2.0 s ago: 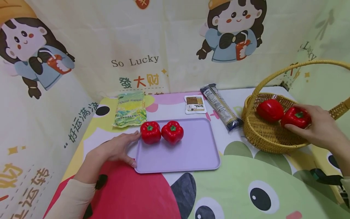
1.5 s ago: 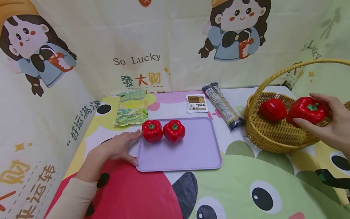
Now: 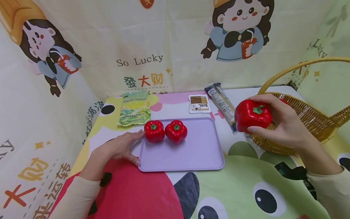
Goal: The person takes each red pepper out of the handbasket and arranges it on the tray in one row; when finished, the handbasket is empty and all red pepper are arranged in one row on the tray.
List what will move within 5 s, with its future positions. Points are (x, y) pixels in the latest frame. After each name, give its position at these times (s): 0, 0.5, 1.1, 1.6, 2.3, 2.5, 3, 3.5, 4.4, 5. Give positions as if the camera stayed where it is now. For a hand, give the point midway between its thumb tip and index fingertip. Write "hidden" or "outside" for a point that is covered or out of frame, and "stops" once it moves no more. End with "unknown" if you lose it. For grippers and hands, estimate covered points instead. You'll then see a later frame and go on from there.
red bell pepper: (253, 116) (232, 118) (214, 122) (204, 127) (198, 129) stops
right hand: (254, 117) (231, 119) (211, 123) (201, 128) (194, 130) (193, 131) (194, 130) (193, 129) (201, 127) (216, 126)

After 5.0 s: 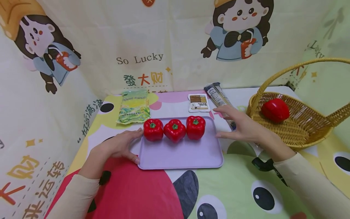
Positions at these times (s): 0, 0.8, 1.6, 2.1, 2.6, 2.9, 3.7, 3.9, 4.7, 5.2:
red bell pepper: (275, 111) (275, 111) (275, 111) (275, 110) (276, 111) (277, 116) (278, 116) (277, 116) (268, 116) (246, 119)
right hand: (215, 125) (246, 125) (271, 115) (273, 109) (273, 110) (274, 115) (278, 116) (278, 116) (273, 115) (251, 119)

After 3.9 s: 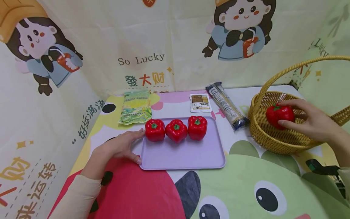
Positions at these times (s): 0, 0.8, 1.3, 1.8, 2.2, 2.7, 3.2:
red bell pepper: (280, 116) (271, 116) (249, 119) (231, 123) (222, 127) (218, 129) (217, 132)
right hand: (281, 115) (276, 115) (254, 119) (236, 126) (228, 130) (223, 133) (221, 133)

